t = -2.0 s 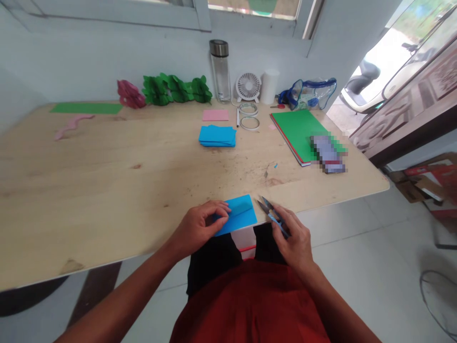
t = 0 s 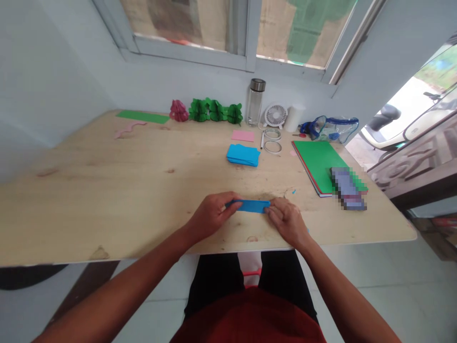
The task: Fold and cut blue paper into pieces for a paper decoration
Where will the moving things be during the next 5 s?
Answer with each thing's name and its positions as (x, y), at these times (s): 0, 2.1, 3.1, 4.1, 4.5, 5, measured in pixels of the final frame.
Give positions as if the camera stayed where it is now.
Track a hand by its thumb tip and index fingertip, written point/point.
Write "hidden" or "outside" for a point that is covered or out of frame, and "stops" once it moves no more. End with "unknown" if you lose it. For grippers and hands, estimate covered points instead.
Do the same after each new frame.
left hand: (240, 205)/(242, 206) (238, 150)/(233, 147) (239, 141)/(234, 140) (235, 168)/(226, 145) (230, 152)/(224, 146) (231, 150)/(228, 149)

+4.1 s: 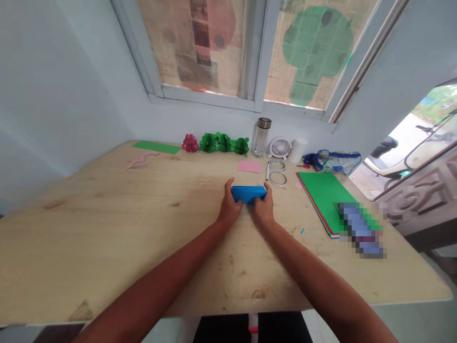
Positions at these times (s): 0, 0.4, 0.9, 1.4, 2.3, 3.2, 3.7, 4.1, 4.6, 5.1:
stack of blue paper pieces: (248, 194) (248, 194) (248, 195) (249, 196) (248, 198) (245, 196) (246, 194) (246, 201) (249, 211) (244, 215)
left hand: (241, 203)/(234, 180) (237, 187)/(232, 180) (238, 184)/(235, 183) (240, 183)/(236, 181) unknown
right hand: (256, 202)/(264, 184) (255, 195)/(263, 184) (258, 189)/(257, 187) unknown

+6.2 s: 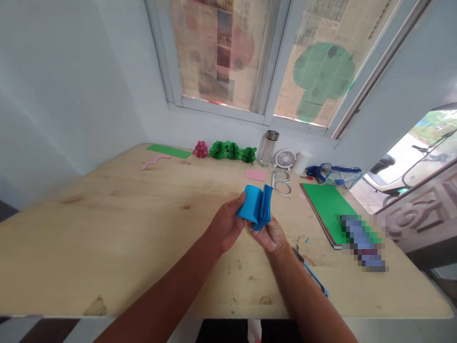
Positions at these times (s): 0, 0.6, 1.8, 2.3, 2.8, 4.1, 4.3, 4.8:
stack of blue paper pieces: (256, 207) (255, 201) (260, 202) (244, 202) (240, 200) (237, 193) stops
left hand: (247, 193)/(256, 199) (249, 192)/(254, 196) (253, 191)/(258, 196) (238, 191)/(239, 192) (232, 202)/(230, 196) (227, 191)/(225, 187) (234, 199)/(235, 193) (233, 202)/(233, 197)
right hand: (259, 215)/(259, 208) (257, 210)/(255, 204) (256, 210)/(256, 203) (253, 207)/(252, 204) unknown

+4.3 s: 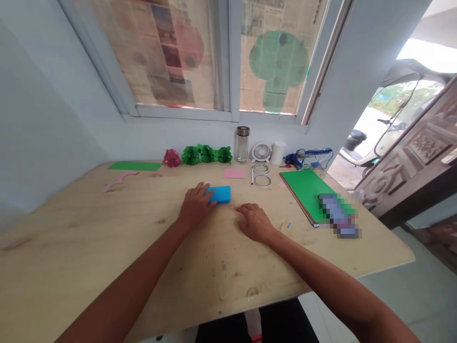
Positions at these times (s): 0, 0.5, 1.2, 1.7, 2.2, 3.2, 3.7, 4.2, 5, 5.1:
left hand: (211, 202)/(213, 195) (213, 204)/(213, 199) (213, 198)/(210, 192) (214, 203)/(217, 202) (223, 249)/(228, 250) (231, 276)/(230, 246) (230, 272)/(227, 245) (233, 275)/(228, 245) stops
right hand: (240, 223)/(235, 213) (243, 236)/(240, 232) (243, 235)/(239, 231) (244, 233)/(238, 224) (244, 247)/(240, 246) (243, 242)/(237, 227) (242, 246)/(234, 238) (244, 249)/(236, 240) stops

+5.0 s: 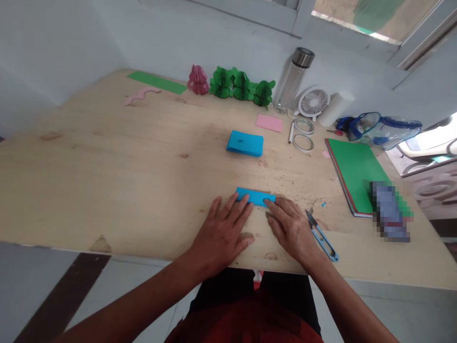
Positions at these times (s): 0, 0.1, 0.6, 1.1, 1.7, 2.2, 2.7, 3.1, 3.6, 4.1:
right hand: (272, 216)/(263, 202) (271, 217)/(264, 202) (271, 215)/(263, 201) (271, 214)/(263, 201) (270, 215)/(262, 202) (270, 213)/(265, 197) (258, 213)/(251, 199) (253, 209)/(245, 200) (251, 215)/(248, 200) (278, 224)/(273, 212)

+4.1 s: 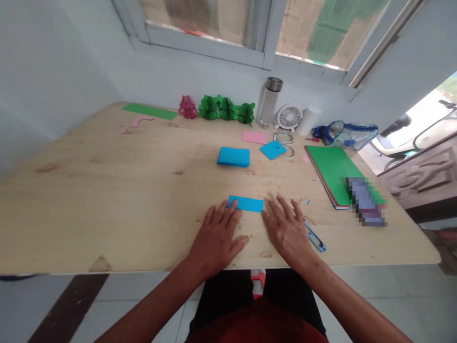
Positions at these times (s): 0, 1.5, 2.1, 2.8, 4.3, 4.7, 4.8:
folded blue paper strip: (246, 204) (244, 203) (235, 211) (235, 215) hidden hidden hidden
left hand: (244, 237)/(242, 212) (228, 207)/(229, 210) (219, 195)/(218, 202) (132, 137)/(129, 133) unknown
right hand: (269, 224)/(263, 214) (256, 219)/(250, 210) (247, 211)/(247, 220) (244, 215)/(242, 220) unknown

